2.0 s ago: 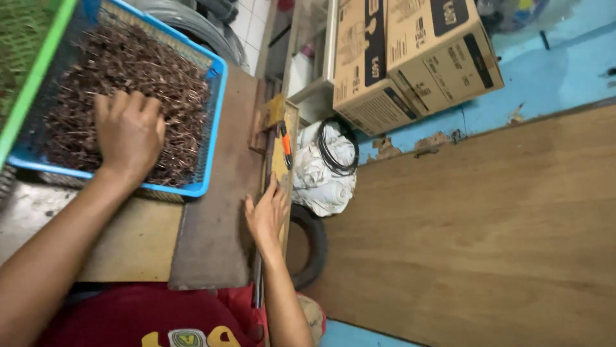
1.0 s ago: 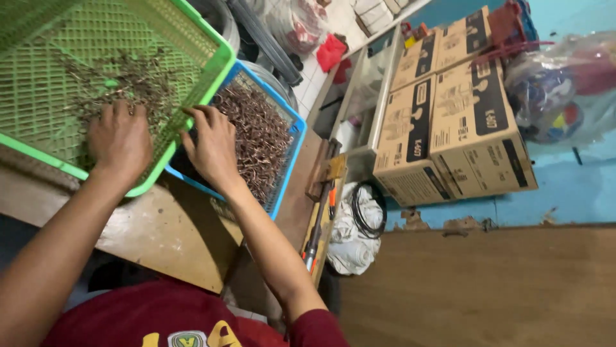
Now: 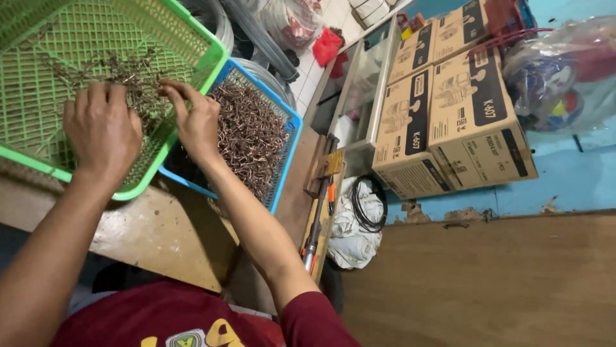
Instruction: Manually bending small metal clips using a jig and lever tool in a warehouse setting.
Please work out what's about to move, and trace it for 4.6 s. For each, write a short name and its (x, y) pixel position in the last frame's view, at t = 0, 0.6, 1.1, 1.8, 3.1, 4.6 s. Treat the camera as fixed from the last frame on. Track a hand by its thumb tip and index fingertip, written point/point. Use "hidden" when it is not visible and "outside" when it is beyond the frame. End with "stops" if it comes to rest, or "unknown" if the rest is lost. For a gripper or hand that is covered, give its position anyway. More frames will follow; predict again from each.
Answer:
long steel lever handle: (317, 216) (317, 216) (317, 216) (343, 232) (322, 232) (298, 232)
small copper wire clip: hidden (231, 132) (312, 179) (316, 184) (320, 174) hidden
left hand: (126, 111)/(120, 94) (215, 130)/(218, 126) (297, 177)/(295, 172) (307, 178)/(302, 176) (313, 173)/(307, 166) (312, 215)/(309, 211)
right hand: (166, 92)/(162, 81) (246, 133)/(240, 129) (313, 229)/(336, 223) (334, 237)/(322, 234) (308, 244)/(309, 251) (291, 244)/(290, 247)

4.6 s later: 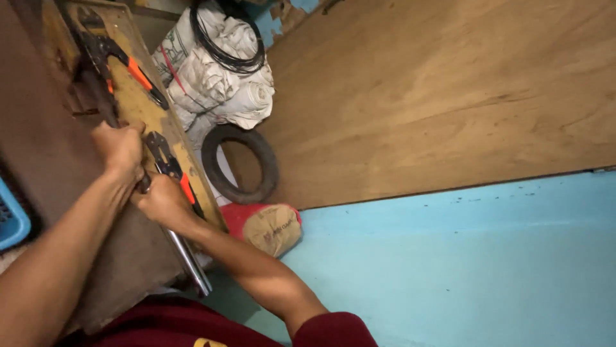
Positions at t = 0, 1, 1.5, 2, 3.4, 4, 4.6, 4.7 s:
long steel lever handle: (135, 166) (141, 168) (139, 159) (139, 162) (150, 167) (125, 162) stops
left hand: (140, 124)/(133, 122) (147, 140)/(141, 141) (79, 117)/(51, 109) (27, 69)/(29, 62) outside outside outside outside
right hand: (131, 194)/(138, 193) (140, 189)/(146, 195) (132, 185)/(143, 194) (128, 186)/(138, 196) (134, 189)/(148, 194) (62, 179)/(57, 140) outside outside

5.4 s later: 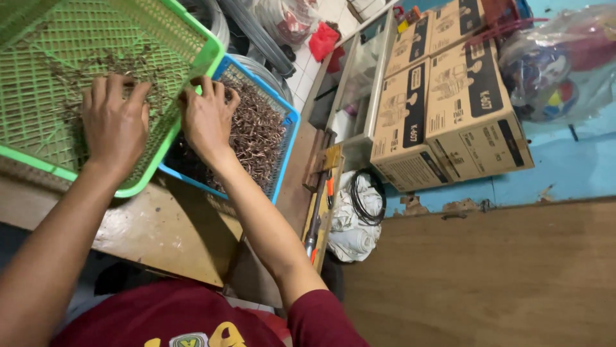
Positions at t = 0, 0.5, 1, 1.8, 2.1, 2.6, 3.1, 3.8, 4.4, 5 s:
long steel lever handle: (317, 207) (317, 207) (317, 207) (343, 215) (341, 215) (330, 217) (320, 220) (310, 225) (303, 223) (298, 224)
small copper wire clip: hidden (252, 143) (311, 177) (320, 174) (319, 177) (320, 170) stops
left hand: (143, 108)/(148, 86) (245, 139)/(245, 136) (307, 169)/(297, 171) (315, 169)/(309, 167) (315, 171)/(310, 168) (316, 159)/(306, 164) (316, 164)/(312, 160) (323, 207)/(320, 208) (309, 208)/(307, 206) (306, 217)/(303, 216)
right hand: (183, 103)/(184, 100) (255, 147)/(254, 147) (316, 208)/(329, 199) (339, 217)/(328, 215) (336, 221)/(326, 218) (321, 227)/(315, 223) (310, 230)/(306, 227) (299, 235)/(302, 242) stops

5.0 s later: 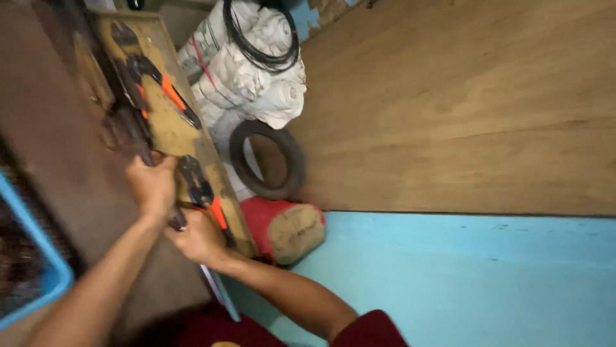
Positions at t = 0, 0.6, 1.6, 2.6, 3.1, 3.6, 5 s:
long steel lever handle: (165, 191) (173, 199) (175, 202) (190, 189) (196, 195) (194, 203) (158, 212)
small copper wire clip: (99, 98) (99, 98) (99, 98) (98, 101) (112, 118) (93, 143) hidden
left hand: (176, 162)/(170, 162) (176, 159)/(171, 160) (179, 166)/(172, 166) (93, 106)/(83, 104) (100, 141)/(102, 132) (61, 160)/(58, 157) outside
right hand: (171, 223)/(179, 229) (172, 230)/(181, 237) (172, 234)/(181, 239) (175, 225)/(187, 228) (177, 222)/(190, 223) (177, 229)/(202, 232) outside

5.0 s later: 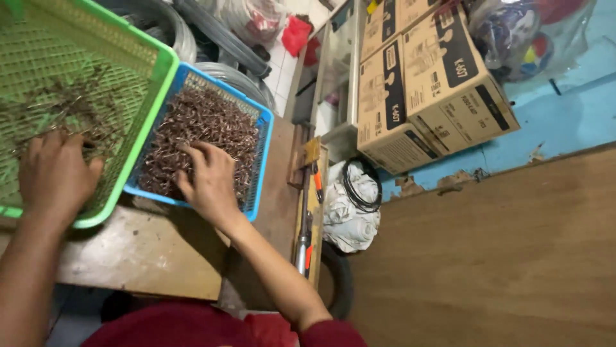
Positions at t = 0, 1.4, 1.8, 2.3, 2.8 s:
small copper wire clip: hidden hidden hidden (101, 106) (223, 138)
left hand: (98, 159)/(85, 144) (75, 123)/(80, 109) (66, 127)/(76, 108) (88, 111)/(99, 98) (218, 132)/(222, 121)
right hand: (181, 170)/(182, 145) (80, 132)/(83, 127) (87, 123)/(85, 111) (112, 115)/(111, 103) (221, 149)/(221, 141)

